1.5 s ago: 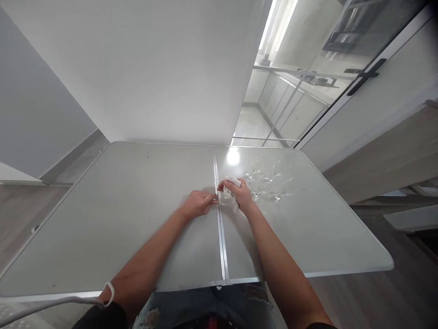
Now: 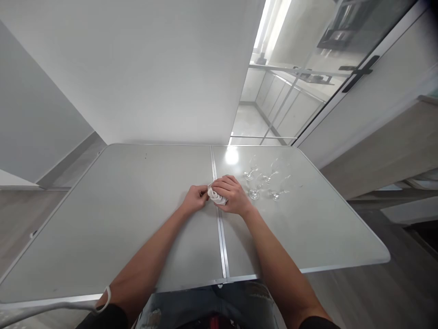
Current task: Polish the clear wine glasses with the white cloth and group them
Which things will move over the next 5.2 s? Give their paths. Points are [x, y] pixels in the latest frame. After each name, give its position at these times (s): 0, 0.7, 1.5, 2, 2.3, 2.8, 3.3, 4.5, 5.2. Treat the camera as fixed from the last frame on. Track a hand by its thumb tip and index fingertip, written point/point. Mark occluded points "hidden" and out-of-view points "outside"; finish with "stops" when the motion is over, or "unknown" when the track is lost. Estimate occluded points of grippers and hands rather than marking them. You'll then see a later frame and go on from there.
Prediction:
clear wine glass: [218, 192] [212, 178] [206, 177] [206, 177] [201, 180] [201, 180] [200, 180] [194, 179] [190, 185]
white cloth: [217, 196] [218, 185] [209, 185] [208, 189] [210, 199] [207, 199] hidden [211, 186] [208, 182]
left hand: [209, 194]/[207, 200] [208, 183]/[208, 189] [207, 187]/[208, 188] [207, 188]/[210, 185] [196, 179]/[200, 174] [196, 180]/[201, 171] [197, 178]/[200, 171] [200, 181]/[193, 170] [200, 181]/[196, 179]
right hand: [213, 200]/[210, 195] [222, 179]/[217, 180] [206, 190]/[202, 192] [212, 193]/[206, 182] [209, 188]/[207, 193] [205, 191]/[205, 198] unknown

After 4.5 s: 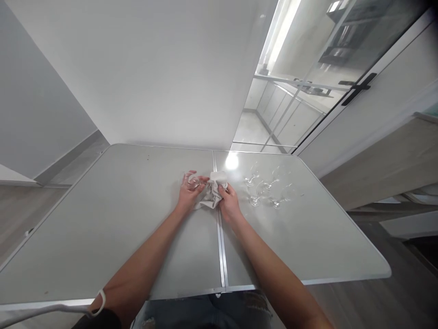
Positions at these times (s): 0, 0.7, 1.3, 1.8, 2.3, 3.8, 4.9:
clear wine glass: [196, 184] [192, 189] [192, 190] [194, 191] [192, 189] [233, 193] [293, 194]
white cloth: [213, 191] [210, 187] [208, 191] [208, 190] [205, 193] [223, 208] [299, 220]
left hand: [203, 185]/[195, 174] [203, 185]/[198, 184] [202, 185]/[198, 183] [205, 187]/[200, 185] [203, 186]/[198, 184] [208, 188]/[209, 185] [208, 190]/[209, 193]
right hand: [219, 185]/[218, 184] [214, 190]/[209, 190] [211, 191]/[207, 193] [212, 190]/[206, 192] [211, 191]/[206, 191] [227, 195]/[224, 191] [299, 203]/[298, 201]

